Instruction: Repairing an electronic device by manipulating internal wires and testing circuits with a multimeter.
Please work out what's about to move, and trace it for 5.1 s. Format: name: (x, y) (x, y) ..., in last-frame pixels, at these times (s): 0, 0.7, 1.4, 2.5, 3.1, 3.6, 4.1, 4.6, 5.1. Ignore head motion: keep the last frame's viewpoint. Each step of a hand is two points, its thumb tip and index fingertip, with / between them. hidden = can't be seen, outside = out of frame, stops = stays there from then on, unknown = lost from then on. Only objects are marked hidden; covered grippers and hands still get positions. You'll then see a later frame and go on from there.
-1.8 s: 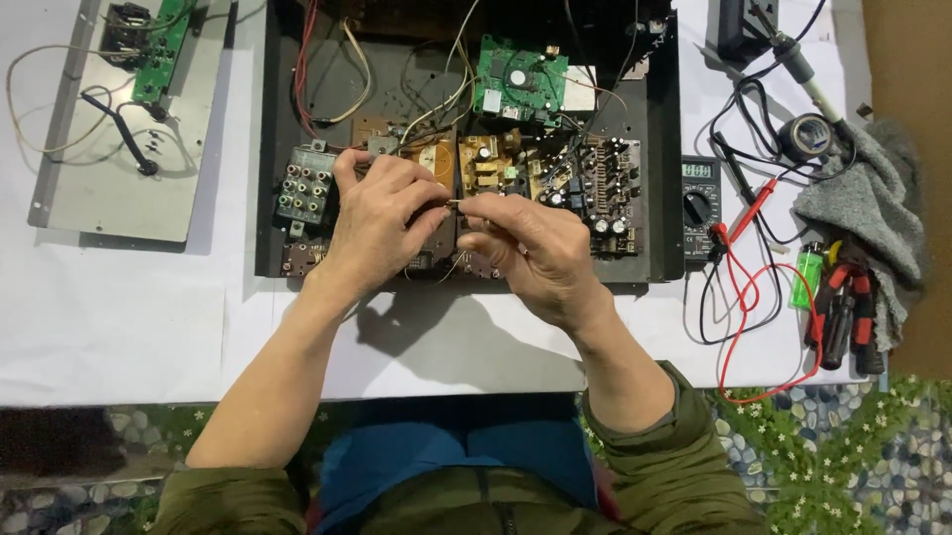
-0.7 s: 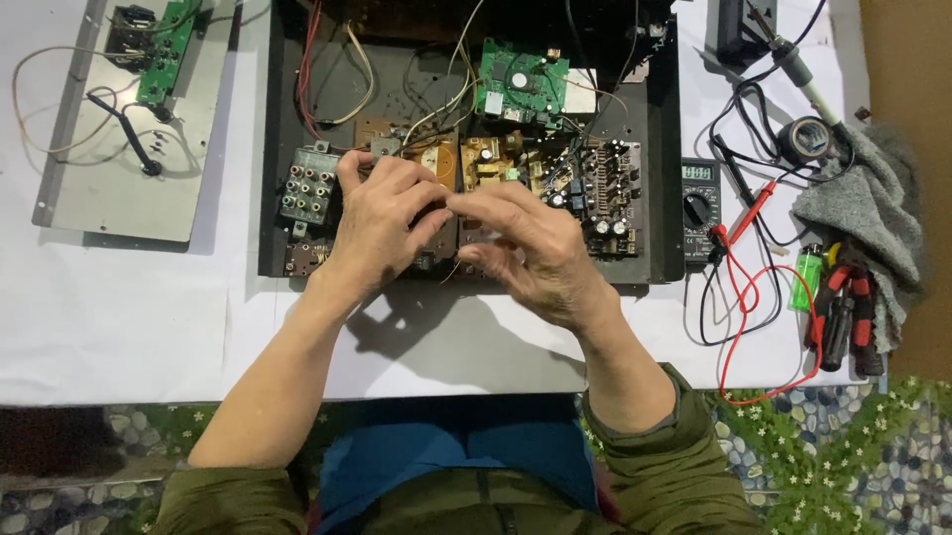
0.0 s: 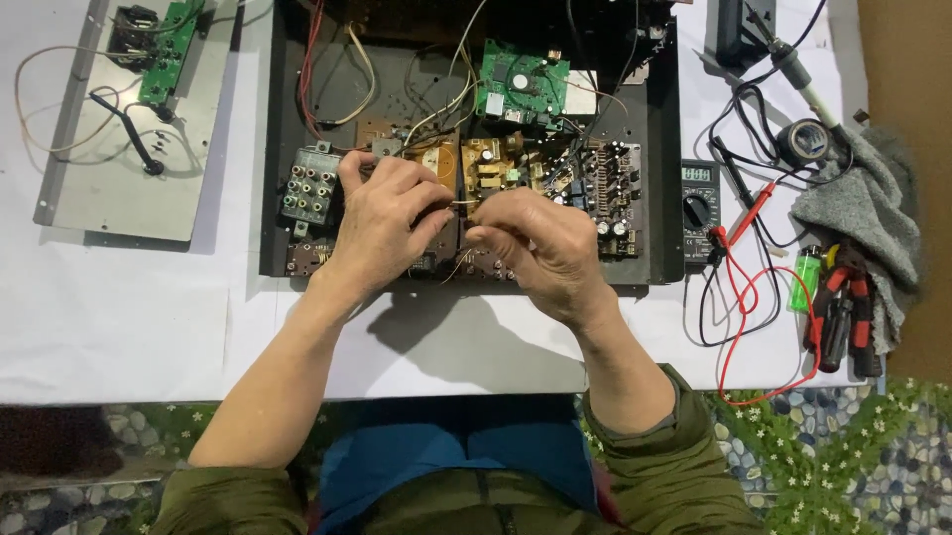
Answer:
right hand: (468, 228)/(471, 231) (470, 242)/(459, 212) (465, 240)/(456, 199) (477, 236)/(459, 192) (489, 228)/(463, 191) (469, 237)/(472, 216) (486, 234)/(456, 198) (477, 232)/(460, 194) (474, 232)/(458, 201)

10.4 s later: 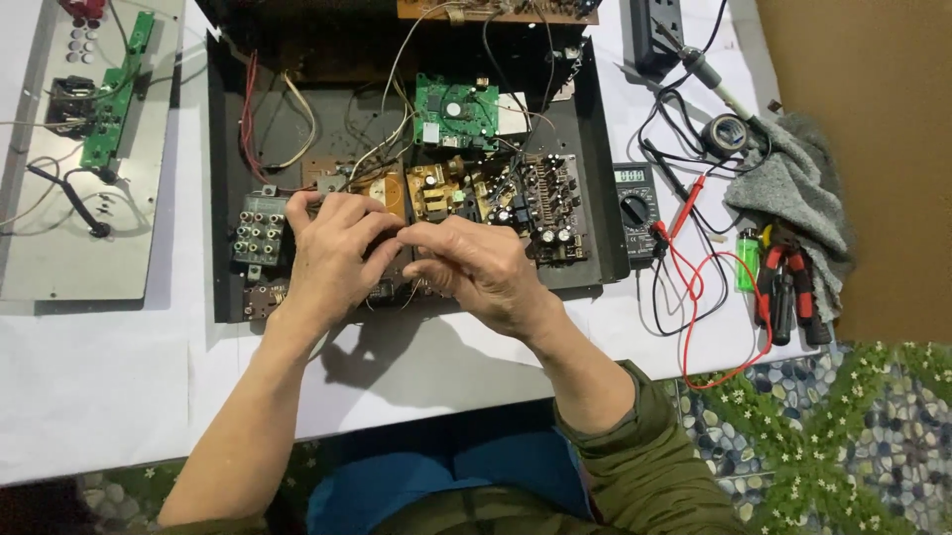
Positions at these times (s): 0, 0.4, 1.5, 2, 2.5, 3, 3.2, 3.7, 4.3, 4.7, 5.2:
right hand: (405, 265)/(394, 230) (417, 256)/(395, 227) (420, 251)/(409, 221) (418, 247)/(405, 210) (415, 253)/(394, 220) (410, 257)/(395, 221) (413, 245)/(394, 200) (414, 248)/(408, 208) (423, 232)/(406, 192) (417, 239)/(404, 195) (424, 237)/(403, 191)

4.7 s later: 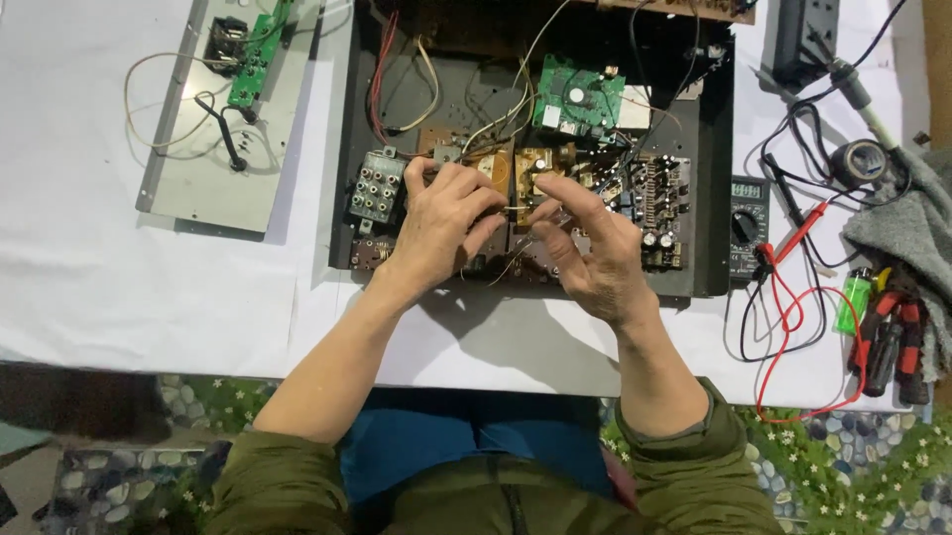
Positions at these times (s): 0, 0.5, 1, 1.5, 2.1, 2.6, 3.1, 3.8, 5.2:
left hand: (503, 217)/(499, 204) (503, 216)/(500, 204) (503, 214)/(500, 202) (502, 213)/(499, 202) (501, 215)/(502, 202) (503, 215)/(501, 202) (502, 215)/(499, 200) (507, 213)/(497, 195) (515, 200)/(498, 189)
right hand: (536, 219)/(536, 174) (547, 218)/(538, 170) (538, 218)/(545, 191) (541, 209)/(549, 185) (556, 220)/(542, 175) (538, 222)/(543, 188) (537, 222)/(532, 192) (506, 226)/(494, 200) (518, 227)/(504, 195)

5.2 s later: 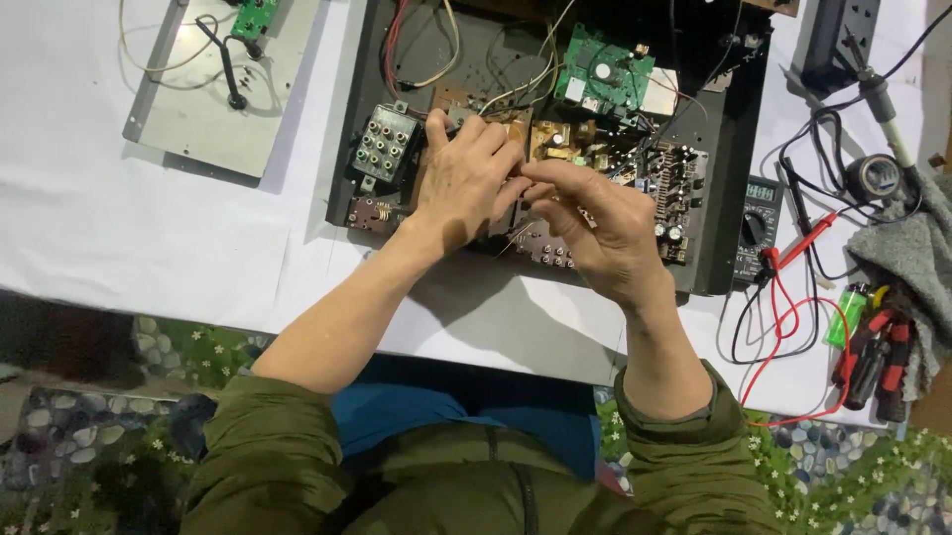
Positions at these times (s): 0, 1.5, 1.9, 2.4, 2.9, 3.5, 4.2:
right hand: (532, 201)/(522, 164) (555, 189)/(552, 162) (588, 168)/(578, 163) (581, 170)/(571, 163) (578, 171)/(568, 163) (585, 192)/(558, 174) (572, 184)/(558, 150)

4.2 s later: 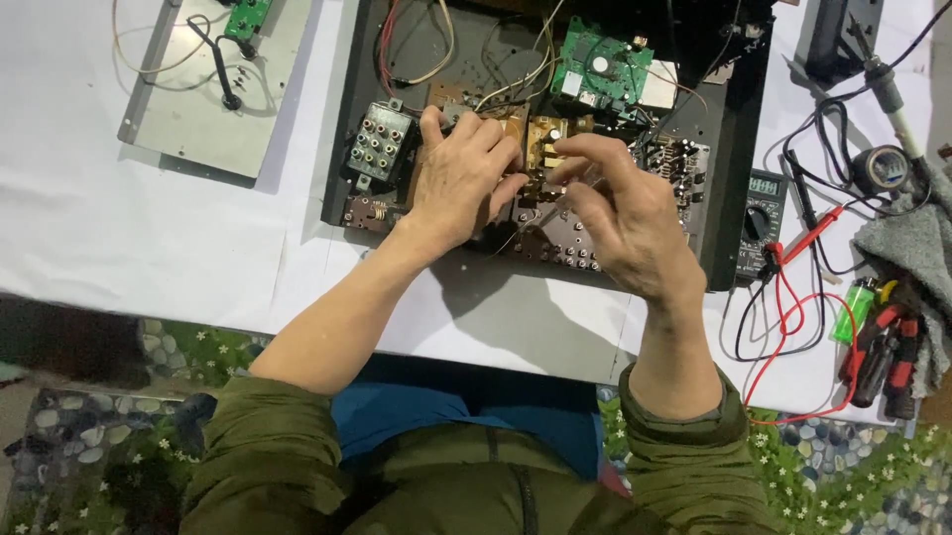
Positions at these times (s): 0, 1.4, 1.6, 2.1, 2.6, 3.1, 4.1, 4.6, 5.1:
thin pale yellow wire: (534, 172) (518, 178) stops
red multimeter test lead: (790, 314) (790, 314) (790, 314) (790, 314) (790, 314) (790, 314) (790, 314) (796, 275) (787, 304)
left hand: (521, 178)/(506, 166) (516, 176)/(505, 158) (502, 234)/(490, 210) (494, 263)/(481, 222) (494, 259)/(478, 222) (497, 259)/(483, 223) (501, 257)/(489, 221) stops
right hand: (567, 181)/(553, 147) (570, 193)/(575, 161) (559, 183)/(569, 176) (607, 232)/(603, 214) (584, 250)/(588, 239) (605, 251)/(621, 248) (859, 268)/(884, 265) (789, 275)/(791, 274) (848, 315)/(855, 315)

